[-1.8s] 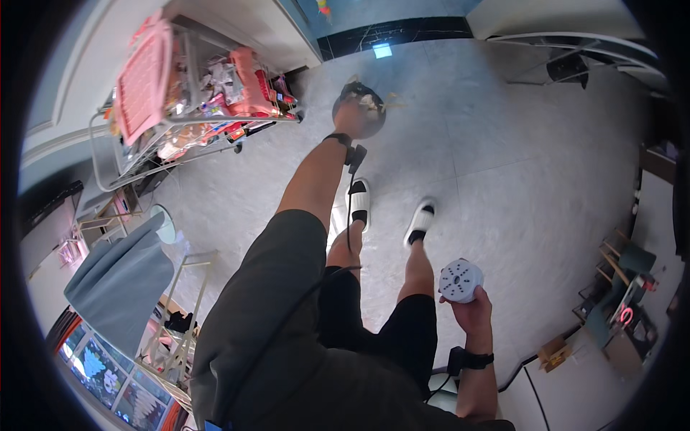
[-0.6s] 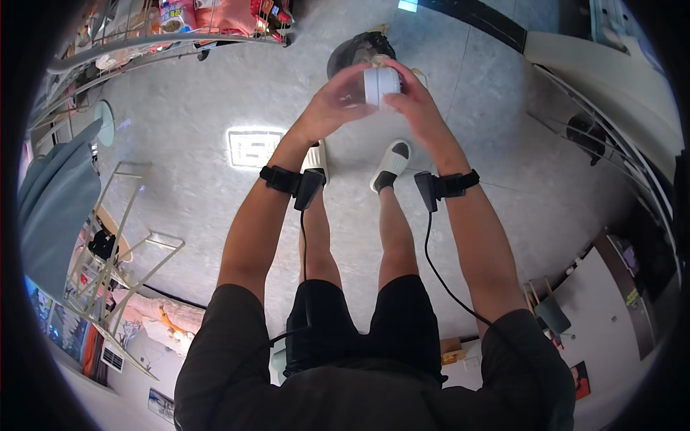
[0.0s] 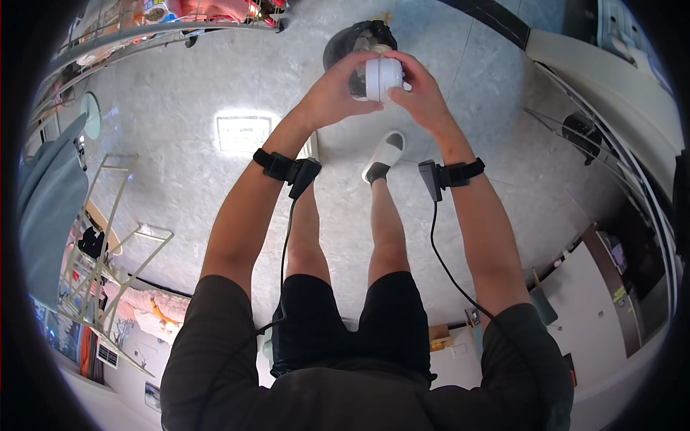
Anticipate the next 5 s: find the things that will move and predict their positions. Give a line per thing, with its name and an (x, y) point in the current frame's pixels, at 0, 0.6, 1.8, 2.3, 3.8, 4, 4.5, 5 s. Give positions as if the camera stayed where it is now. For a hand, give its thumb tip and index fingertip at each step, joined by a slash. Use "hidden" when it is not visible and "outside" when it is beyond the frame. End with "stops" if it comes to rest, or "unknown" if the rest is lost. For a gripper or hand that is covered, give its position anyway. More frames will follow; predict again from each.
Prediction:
white round mini vacuum body: (384, 79) (385, 80) (370, 69) (356, 64) (340, 67) (342, 69) (356, 71) (362, 75)
white round vacuum base cap: (372, 80) (373, 80) (357, 70) (344, 64) (321, 67) (326, 68) (337, 71) (347, 73)
left hand: (378, 104)/(378, 53) (379, 101)/(379, 55) (363, 91)/(362, 47) (356, 85)/(354, 43) (337, 94)/(335, 41) (341, 93)/(339, 42) (351, 97)/(348, 44) (357, 98)/(358, 47)
right hand: (389, 88)/(385, 54) (387, 93)/(391, 52) (379, 80)/(373, 47) (388, 62)/(383, 42) (418, 64)/(384, 45) (377, 80)/(379, 41) (365, 90)/(376, 46) (368, 87)/(375, 49)

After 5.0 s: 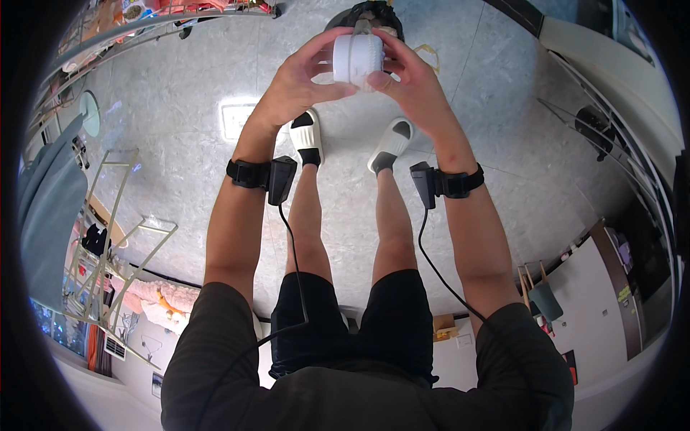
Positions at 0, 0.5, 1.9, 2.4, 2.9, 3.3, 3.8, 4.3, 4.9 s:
white round mini vacuum body: (358, 60) (381, 68) (395, 44) (409, 62) (397, 56) (375, 44) (383, 50) (390, 53) (388, 68)
white round vacuum base cap: (341, 59) (362, 69) (366, 40) (385, 55) (365, 56) (341, 51) (352, 51) (333, 45) (330, 58)
left hand: (353, 86)/(352, 29) (372, 97)/(377, 31) (357, 53)/(365, 15) (384, 71)/(384, 28) (373, 70)/(363, 32) (345, 69)/(326, 36) (347, 67)/(342, 32) (333, 59)/(330, 22) (336, 78)/(322, 34)
right hand: (365, 74)/(374, 32) (376, 77)/(379, 40) (381, 54)/(413, 30) (390, 68)/(422, 49) (381, 58)/(408, 42) (357, 57)/(390, 26) (366, 60)/(399, 32) (372, 58)/(411, 38) (404, 60)/(385, 51)

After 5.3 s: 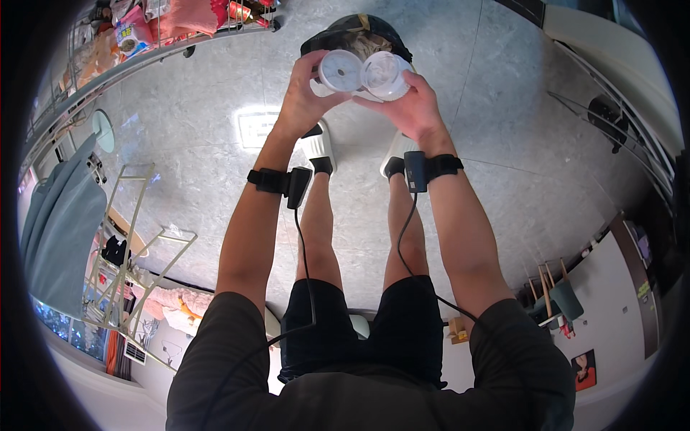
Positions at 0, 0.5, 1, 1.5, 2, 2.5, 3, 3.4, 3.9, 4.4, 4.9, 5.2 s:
white round mini vacuum body: (386, 74) (402, 89) (410, 93) (412, 90) (399, 61) (389, 63) (402, 65) (388, 62) (384, 59) (397, 88) (376, 96) (395, 97)
white round vacuum base cap: (341, 71) (378, 83) (385, 85) (387, 82) (385, 56) (375, 58) (388, 59) (373, 58) (369, 52) (369, 76) (354, 82) (349, 76)
dark translucent round filter insert: hidden hidden hidden hidden (347, 54) (351, 59) (351, 71) (348, 60) (342, 58) (336, 42) (352, 44) (342, 37)
left hand: (345, 94)/(326, 48) (347, 58)/(342, 35) (334, 53)/(341, 43) (333, 52)/(337, 44) (343, 60)/(341, 49) (346, 78)/(349, 70) (342, 75)/(342, 63) (340, 67)/(336, 53) (332, 59)/(326, 55) (319, 53)/(322, 49) (337, 53)/(349, 50) (326, 48)/(342, 46)
right hand: (406, 66)/(378, 56) (425, 80)/(395, 70) (429, 84)/(404, 73) (424, 81)/(406, 72) (377, 62)/(416, 49) (371, 66)/(404, 52) (385, 62)/(415, 58) (381, 62)/(413, 54) (367, 64)/(395, 45) (411, 81)/(388, 61) (375, 105)/(371, 74) (406, 92)/(392, 71)

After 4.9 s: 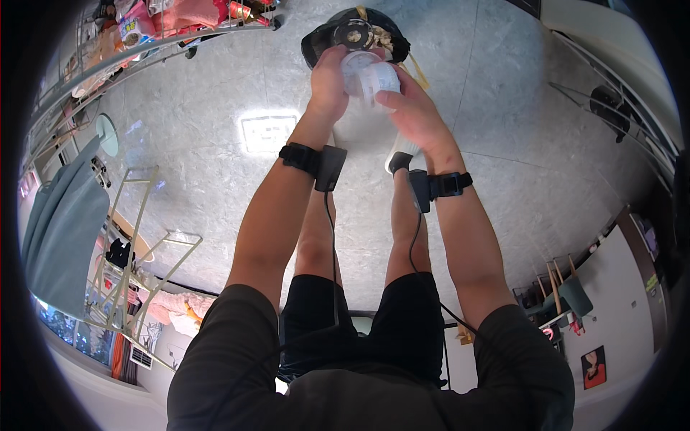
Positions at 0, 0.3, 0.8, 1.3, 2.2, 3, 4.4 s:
white round mini vacuum body: (378, 83) (398, 83) (410, 78) (412, 76) (405, 76) (405, 73) (417, 72)
white round vacuum base cap: (357, 71) (351, 67) (354, 71) (358, 77) (360, 87) (355, 87) (342, 83)
dark translucent round filter insert: (354, 36) (343, 29) (370, 46) (393, 68) (383, 75) (374, 75) (373, 67)
left hand: (339, 44)/(351, 42) (328, 40)/(344, 38) (358, 53)/(354, 38) (371, 82)/(373, 68) (383, 95)/(382, 47) (373, 96)/(373, 49) (362, 86)/(365, 40)
right hand: (378, 91)/(373, 62) (409, 78)/(394, 59) (434, 71)/(404, 58) (432, 68)/(399, 51) (415, 71)/(390, 54) (402, 91)/(406, 45) (435, 74)/(402, 46)

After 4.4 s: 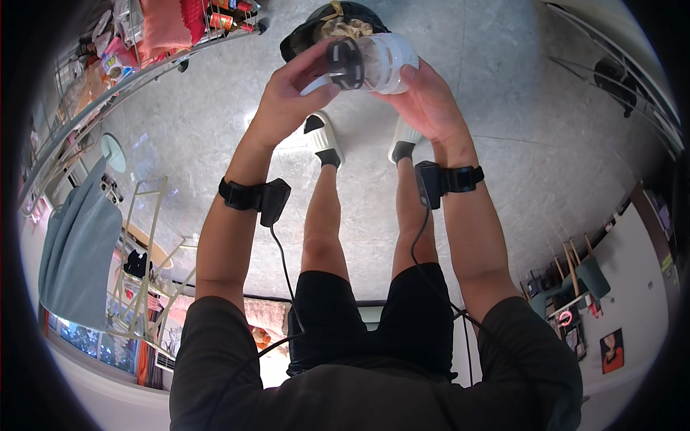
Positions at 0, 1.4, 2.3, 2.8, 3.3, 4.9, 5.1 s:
white round mini vacuum body: (388, 62) (376, 70) (388, 65) (393, 86) (402, 90) (381, 64) (381, 64)
white round vacuum base cap: (316, 85) (330, 92) (317, 109) (307, 111) (319, 82) (337, 74) (338, 74)
dark translucent round filter insert: (345, 64) (352, 76) (342, 64) (332, 62) (344, 56) (359, 62) (361, 62)
left hand: (335, 85)/(334, 37) (344, 95)/(347, 48) (328, 72)/(334, 52) (316, 73)/(325, 49) (345, 79)/(323, 30) (359, 79)/(355, 44) (362, 79)/(356, 37)
right hand: (405, 63)/(372, 37) (385, 62)/(365, 50) (402, 59)/(377, 36) (407, 60)/(369, 40) (438, 60)/(366, 44) (396, 37)/(368, 33) (396, 37)/(368, 33)

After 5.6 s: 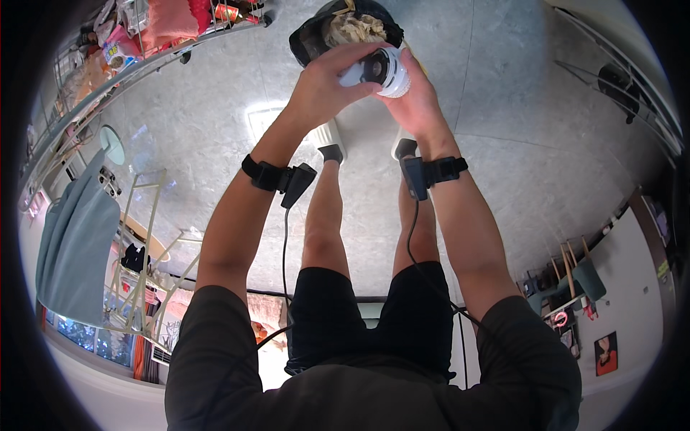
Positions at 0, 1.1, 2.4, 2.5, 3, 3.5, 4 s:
white round mini vacuum body: (392, 72) (385, 78) (392, 79) (387, 75) (360, 73) (362, 77) (361, 84)
white round vacuum base cap: (351, 75) (347, 88) (317, 79) (308, 77) (333, 66) (339, 71) (337, 81)
left hand: (378, 86)/(379, 42) (352, 90)/(375, 51) (309, 44)/(330, 39) (279, 41)/(323, 37) (308, 34)/(352, 33) (319, 44)/(353, 28) (316, 49)/(356, 41)
right hand: (408, 45)/(381, 42) (397, 45)/(367, 48) (408, 49)/(374, 49) (407, 49)/(371, 44) (338, 92)/(373, 36) (343, 100)/(381, 43) (342, 106)/(384, 47)

